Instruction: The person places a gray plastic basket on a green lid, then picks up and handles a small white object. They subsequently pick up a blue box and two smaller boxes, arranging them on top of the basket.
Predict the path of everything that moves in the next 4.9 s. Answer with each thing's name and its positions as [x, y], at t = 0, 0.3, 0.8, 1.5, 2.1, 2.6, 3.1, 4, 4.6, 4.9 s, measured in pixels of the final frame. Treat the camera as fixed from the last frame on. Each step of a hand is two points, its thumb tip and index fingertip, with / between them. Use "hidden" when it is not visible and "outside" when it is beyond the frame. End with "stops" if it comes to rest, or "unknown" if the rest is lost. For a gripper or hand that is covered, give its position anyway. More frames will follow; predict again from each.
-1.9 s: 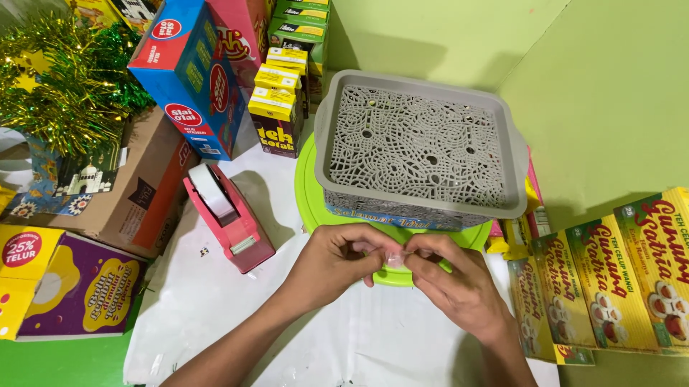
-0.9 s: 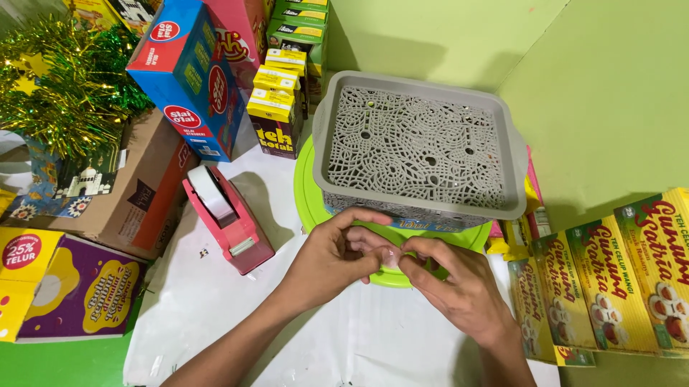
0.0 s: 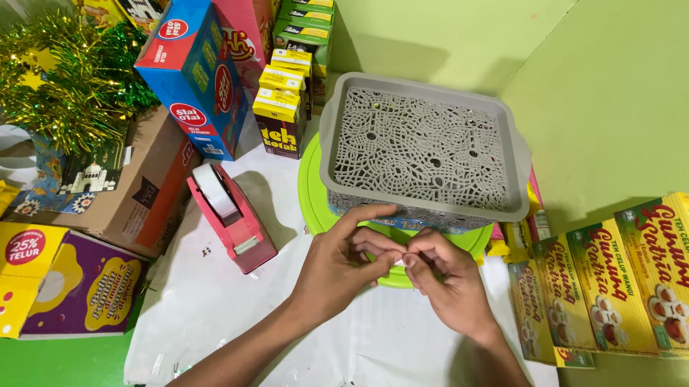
blue Slai O'lai box: [198, 81] [198, 81] [198, 81] [198, 81] [198, 81] [198, 81] [198, 81] [198, 81] [190, 51] outside
left hand: [397, 258]/[396, 212] [403, 258]/[399, 209] [399, 255]/[403, 223] [408, 266]/[425, 246] [395, 254]/[406, 232] [402, 263]/[411, 245] [403, 267]/[409, 258] [224, 135]/[227, 146] [171, 43]/outside outside
right hand: [408, 259]/[413, 265] [410, 257]/[413, 267] [413, 265]/[402, 274] [409, 263]/[402, 273] [403, 253]/[401, 249] [412, 257]/[418, 259] [413, 265]/[416, 263] [365, 316]/[390, 314] [442, 325]/[443, 297] [486, 326]/[483, 298]

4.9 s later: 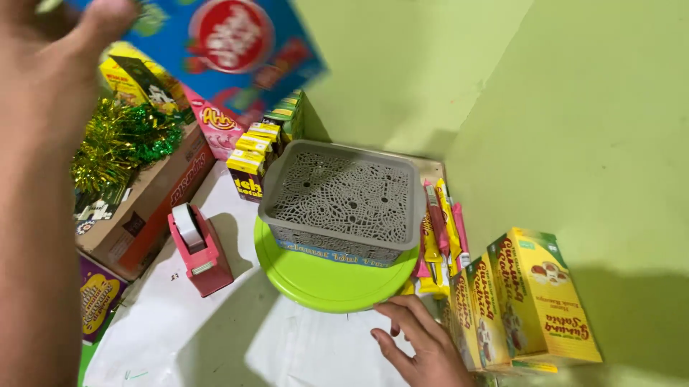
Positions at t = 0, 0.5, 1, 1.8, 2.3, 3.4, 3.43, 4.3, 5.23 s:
blue Slai O'lai box: [221, 32] [359, 123] [361, 114] [368, 113] [368, 111] [362, 114] stops
yellow Mixagrip box: [122, 82] [122, 82] [122, 82] [122, 82] [122, 82] [122, 82] [122, 82] [122, 82] [107, 77]
left hand: [133, 3]/outside [326, 87]/[332, 55] [322, 179]/[312, 107] [322, 171]/[323, 141] [323, 174]/[321, 140] [133, 45]/[127, 38] [113, 44]/[108, 35] [140, 90]/[137, 71] [129, 79]/[95, 70]
right hand: [377, 335]/[375, 310] [376, 331]/[374, 307] [408, 200]/[425, 178] [362, 191]/[375, 160] [357, 190]/[379, 151] [391, 162]/[420, 130] [391, 162]/[421, 131] [409, 166]/[438, 130] [402, 169]/[429, 135]

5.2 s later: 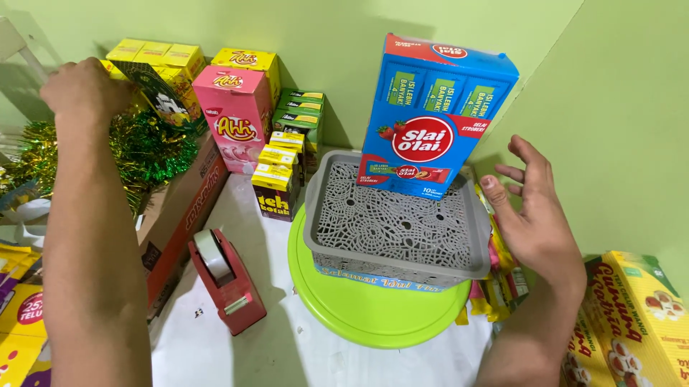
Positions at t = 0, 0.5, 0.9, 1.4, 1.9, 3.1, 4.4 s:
yellow Mixagrip box: [116, 82] [105, 84] [192, 112] [392, 174] [376, 177] [370, 174] [362, 166]
brown and yellow Teh Kotak carton: [273, 193] [273, 193] [273, 193] [273, 193] [273, 193] [273, 118] [481, 187]
left hand: [138, 83]/[98, 74] [118, 72]/[48, 59] unknown
right hand: [491, 182]/[516, 140] [488, 183]/[513, 140] [489, 180]/[520, 132] [482, 188]/[526, 132] [459, 188]/[518, 134] [457, 230]/[489, 153] [486, 200]/[509, 145]

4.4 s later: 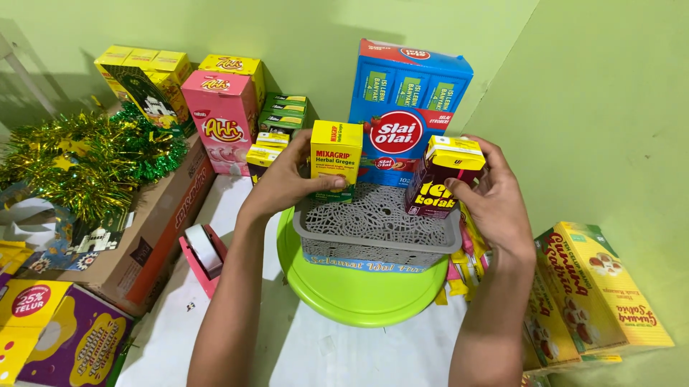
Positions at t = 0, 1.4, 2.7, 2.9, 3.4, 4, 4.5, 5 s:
left hand: [345, 188]/[334, 139] [344, 188]/[339, 151] [351, 202]/[337, 157] [351, 200]/[337, 156] [352, 203]/[339, 157] [349, 199]/[334, 164] [347, 201]/[331, 166] [349, 196]/[336, 160]
right hand: [447, 189]/[464, 139] [431, 183]/[439, 152] [427, 196]/[428, 167] [427, 199]/[429, 167] [426, 200]/[430, 167] [428, 198]/[429, 168] [427, 199]/[426, 170] [431, 199]/[430, 165]

